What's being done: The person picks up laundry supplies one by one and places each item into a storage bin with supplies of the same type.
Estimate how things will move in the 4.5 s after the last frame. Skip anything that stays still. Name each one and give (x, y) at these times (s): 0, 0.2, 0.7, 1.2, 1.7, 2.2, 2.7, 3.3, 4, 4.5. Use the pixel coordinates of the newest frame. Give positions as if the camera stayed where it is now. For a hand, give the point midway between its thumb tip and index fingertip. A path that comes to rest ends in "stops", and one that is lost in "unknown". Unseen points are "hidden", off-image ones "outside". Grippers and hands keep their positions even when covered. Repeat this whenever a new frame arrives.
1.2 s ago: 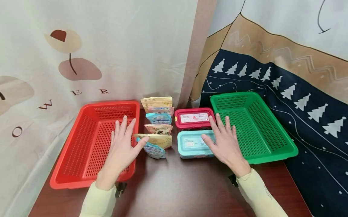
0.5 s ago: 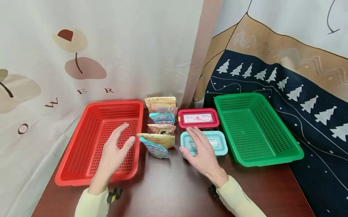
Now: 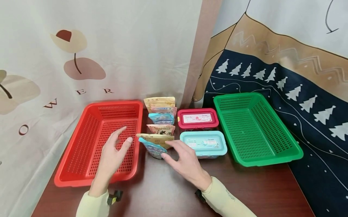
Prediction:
blue detergent pouch: (154, 149) (154, 149) (154, 150) (154, 150) (154, 150) (156, 151) (157, 150) (148, 146) (127, 134) (114, 119)
left hand: (123, 132) (124, 134) (133, 141) (138, 144) (141, 145) (141, 147) (141, 146) (128, 139) (100, 126) (85, 109)
right hand: (159, 149) (154, 150) (154, 148) (156, 147) (155, 148) (156, 147) (157, 145) (148, 138) (124, 123) (108, 106)

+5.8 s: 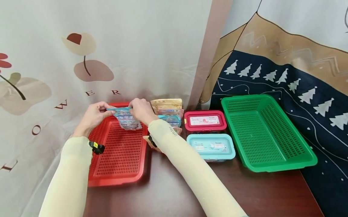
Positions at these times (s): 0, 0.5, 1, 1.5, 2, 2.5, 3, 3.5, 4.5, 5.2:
yellow detergent pouch: (152, 144) (152, 144) (152, 144) (152, 144) (152, 144) (152, 144) (152, 144) (152, 144) (166, 144) (166, 148)
left hand: (108, 112) (112, 113) (113, 109) (110, 99) (116, 101) (125, 115) (137, 128) (145, 133) (151, 138) (149, 140)
right hand: (126, 112) (129, 114) (122, 115) (123, 105) (139, 103) (162, 112) (177, 125) (174, 136) (168, 138) (166, 139)

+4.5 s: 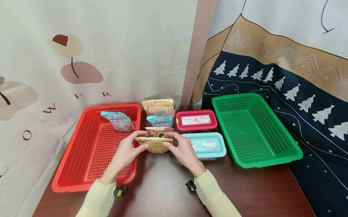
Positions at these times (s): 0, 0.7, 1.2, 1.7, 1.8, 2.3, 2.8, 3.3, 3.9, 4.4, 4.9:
yellow detergent pouch: (156, 145) (156, 149) (155, 149) (151, 145) (151, 144) (143, 140) (131, 137) (119, 132) (110, 130) (108, 130) (111, 128)
left hand: (143, 140) (141, 141) (139, 140) (136, 137) (135, 136) (127, 129) (113, 125) (100, 120) (90, 118) (89, 121) (95, 121)
right hand: (159, 139) (158, 140) (157, 139) (156, 137) (155, 136) (149, 131) (136, 127) (123, 123) (111, 121) (108, 120) (111, 120)

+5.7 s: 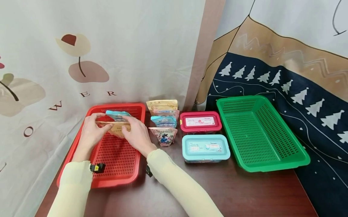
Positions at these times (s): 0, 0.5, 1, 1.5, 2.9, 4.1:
left hand: (102, 120) (102, 123) (112, 123) (123, 128) (151, 129) (154, 129)
right hand: (117, 121) (120, 127) (138, 130) (159, 130) (175, 129) (167, 128)

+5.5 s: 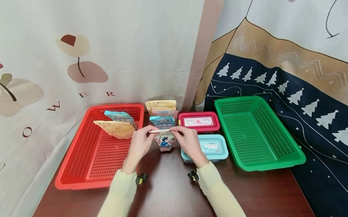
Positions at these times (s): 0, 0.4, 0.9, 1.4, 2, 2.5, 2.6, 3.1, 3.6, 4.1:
pink illustrated detergent pouch: (165, 140) (164, 139) (158, 138) (144, 136) (124, 136) (116, 138) stops
left hand: (152, 132) (151, 131) (145, 129) (129, 125) (106, 124) (98, 128) (98, 130) (100, 132) stops
right hand: (165, 130) (165, 130) (160, 128) (146, 124) (124, 123) (115, 127) (115, 128) stops

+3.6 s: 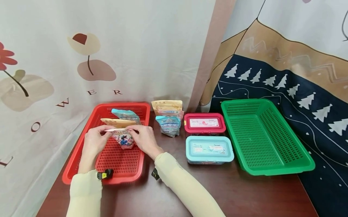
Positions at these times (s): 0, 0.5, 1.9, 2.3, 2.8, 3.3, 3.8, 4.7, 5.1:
left hand: (108, 130) (108, 130) (104, 127) (109, 122) (131, 122) (149, 121) (155, 119) (157, 117) (158, 118)
right hand: (121, 129) (121, 129) (136, 125) (153, 123) (171, 124) (179, 124) (177, 123) (172, 119) (172, 118)

